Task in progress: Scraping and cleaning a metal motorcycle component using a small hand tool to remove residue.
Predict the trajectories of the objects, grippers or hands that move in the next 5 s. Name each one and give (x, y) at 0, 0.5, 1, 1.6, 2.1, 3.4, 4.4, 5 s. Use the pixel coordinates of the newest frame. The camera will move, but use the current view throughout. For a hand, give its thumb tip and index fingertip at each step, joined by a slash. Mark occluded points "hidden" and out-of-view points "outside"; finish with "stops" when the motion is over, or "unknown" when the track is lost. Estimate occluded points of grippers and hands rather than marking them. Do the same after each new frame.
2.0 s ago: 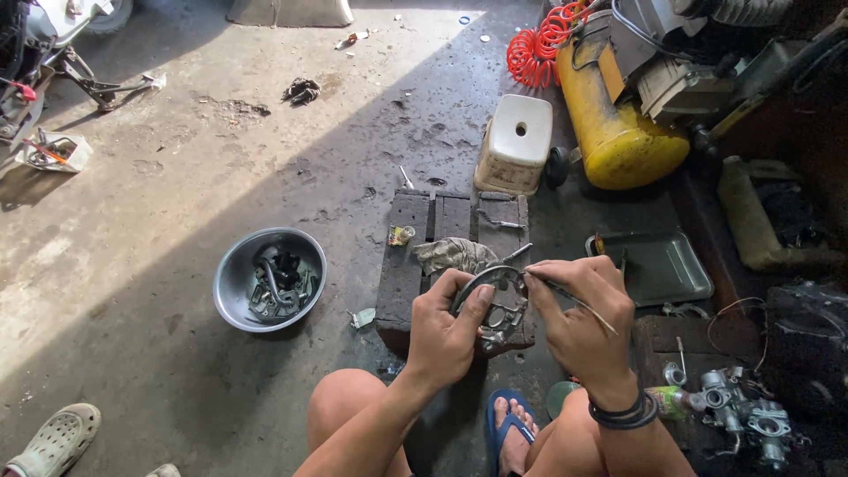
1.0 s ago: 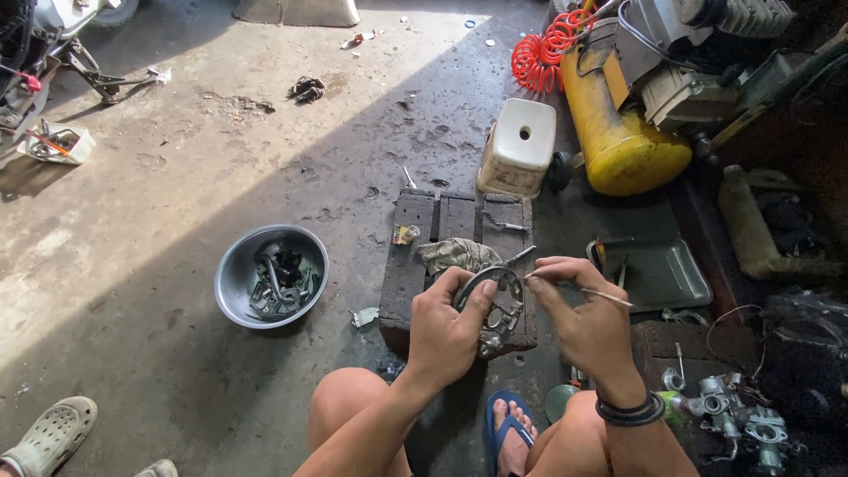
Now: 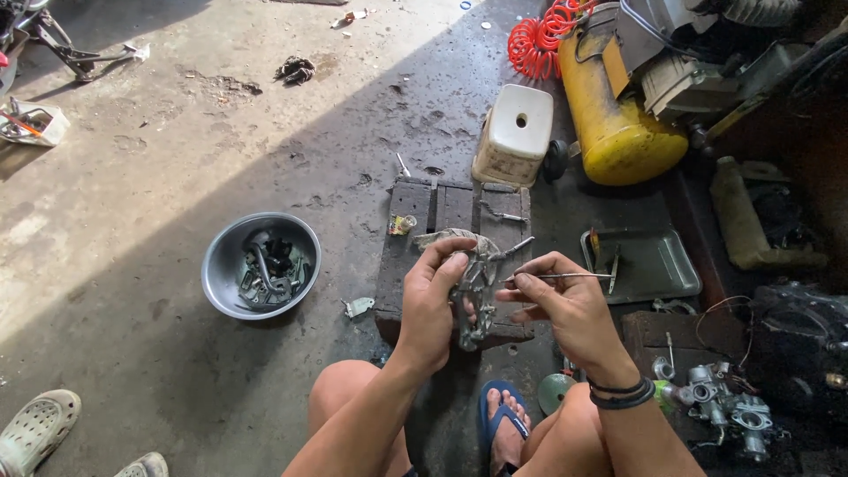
round metal motorcycle plate: (473, 298) (458, 304) (457, 306) (463, 306) (461, 303) (449, 296) (450, 294) (454, 291)
thin metal scraping tool: (559, 276) (584, 289) (542, 314) (537, 319) (558, 306) (551, 313) (544, 296) (548, 295)
left hand: (462, 256)/(475, 243) (442, 264)/(462, 247) (439, 266)/(458, 250) (441, 270)/(463, 264) (437, 269)/(459, 264) (412, 259)/(432, 247) stops
right hand: (519, 276)/(516, 274) (529, 286)/(529, 282) (499, 308)/(496, 303) (498, 310)/(497, 303) (514, 299)/(510, 292) (499, 313)/(504, 315) (498, 299)/(502, 298) (501, 297)/(506, 295)

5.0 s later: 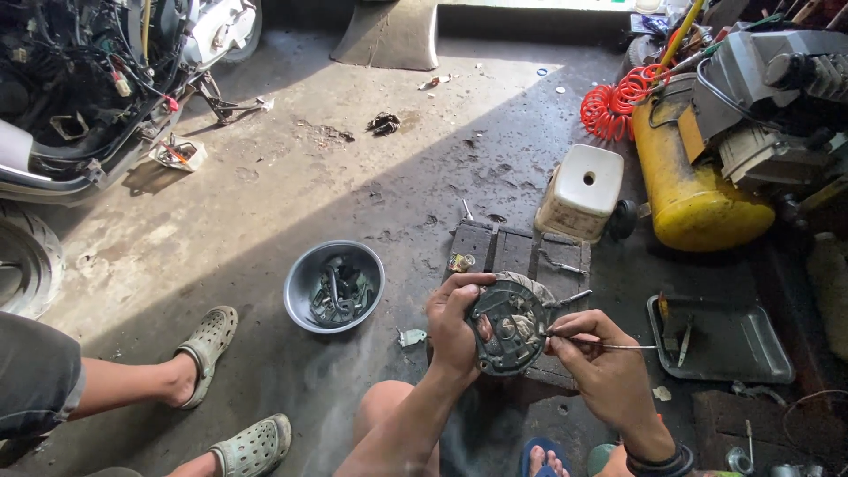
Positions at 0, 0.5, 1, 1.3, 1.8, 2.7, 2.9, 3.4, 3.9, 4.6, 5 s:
round metal motorcycle plate: (506, 326) (511, 328) (519, 326) (521, 328) (524, 327) (521, 321) (518, 320) (529, 316) (539, 314) (546, 323) (549, 323)
thin metal scraping tool: (600, 344) (606, 343) (617, 341) (618, 341) (623, 338) (615, 331) (612, 330) (626, 328) (640, 322) stops
left hand: (474, 289)/(494, 282) (478, 291)/(497, 283) (487, 292)/(507, 283) (491, 291)/(510, 283) (493, 292)/(512, 284) (489, 283)/(506, 277) (482, 285)/(500, 275) (489, 283)/(507, 271) (499, 282)/(507, 275) (517, 285)/(535, 277) (526, 291)/(537, 278)
right hand: (552, 341)/(557, 338) (557, 338)/(561, 336) (567, 334)/(567, 330) (570, 333)/(570, 330) (572, 332)/(573, 328) (568, 321)/(570, 320) (567, 319)/(567, 318) (579, 314)/(578, 311) (593, 306)/(597, 301) stops

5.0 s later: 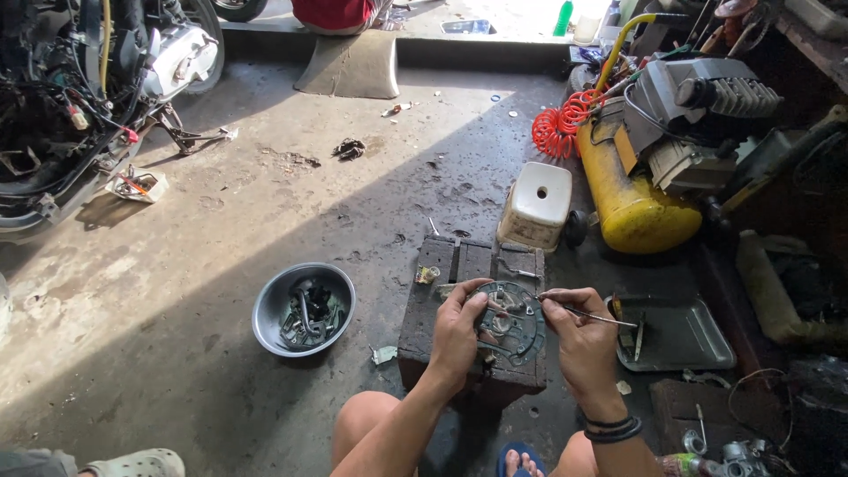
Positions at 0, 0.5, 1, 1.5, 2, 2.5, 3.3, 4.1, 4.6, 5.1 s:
round metal motorcycle plate: (506, 322) (514, 331) (536, 331) (522, 325) (520, 325) (520, 339) (509, 349) stops
thin metal scraping tool: (586, 314) (595, 319) (642, 346) (581, 335) (573, 340) (577, 341) (563, 334) stops
left hand: (483, 294)/(493, 282) (501, 319)/(506, 297) (529, 325)/(534, 302) (527, 324)/(529, 307) (526, 325)/(530, 309) (505, 321)/(529, 315) (495, 289)/(507, 329) (495, 315)/(500, 336) (489, 309)/(495, 333) (482, 306)/(501, 329)
right hand: (547, 302)/(548, 298) (555, 302)/(560, 300) (597, 320)/(607, 322) (540, 313)/(547, 312) (536, 320)/(541, 320) (537, 320)/(542, 319) (521, 327)/(526, 323) (519, 325)/(526, 328) (514, 331)/(522, 335) (517, 323)/(525, 324)

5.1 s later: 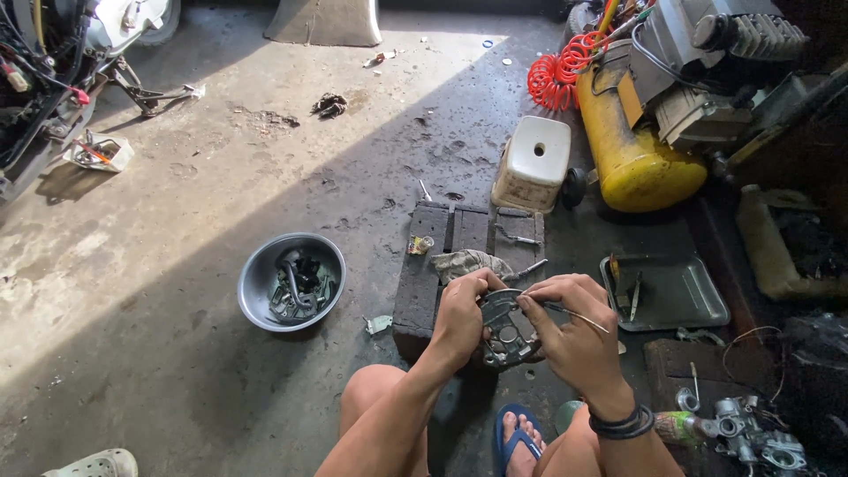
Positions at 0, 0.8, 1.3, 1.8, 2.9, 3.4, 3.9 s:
round metal motorcycle plate: (506, 329) (475, 306) stops
thin metal scraping tool: (566, 311) (511, 324) (515, 332) (523, 341) (524, 340) (519, 346) (519, 347)
left hand: (482, 281)/(503, 304) (452, 289)/(474, 280) (468, 285)/(468, 270) (455, 293)/(457, 273) stops
right hand: (521, 300)/(529, 301) (469, 315)/(475, 309) (474, 319)/(479, 319) (478, 322)/(485, 326) (488, 317)/(493, 320) (480, 324)/(485, 329) (480, 326)/(485, 329)

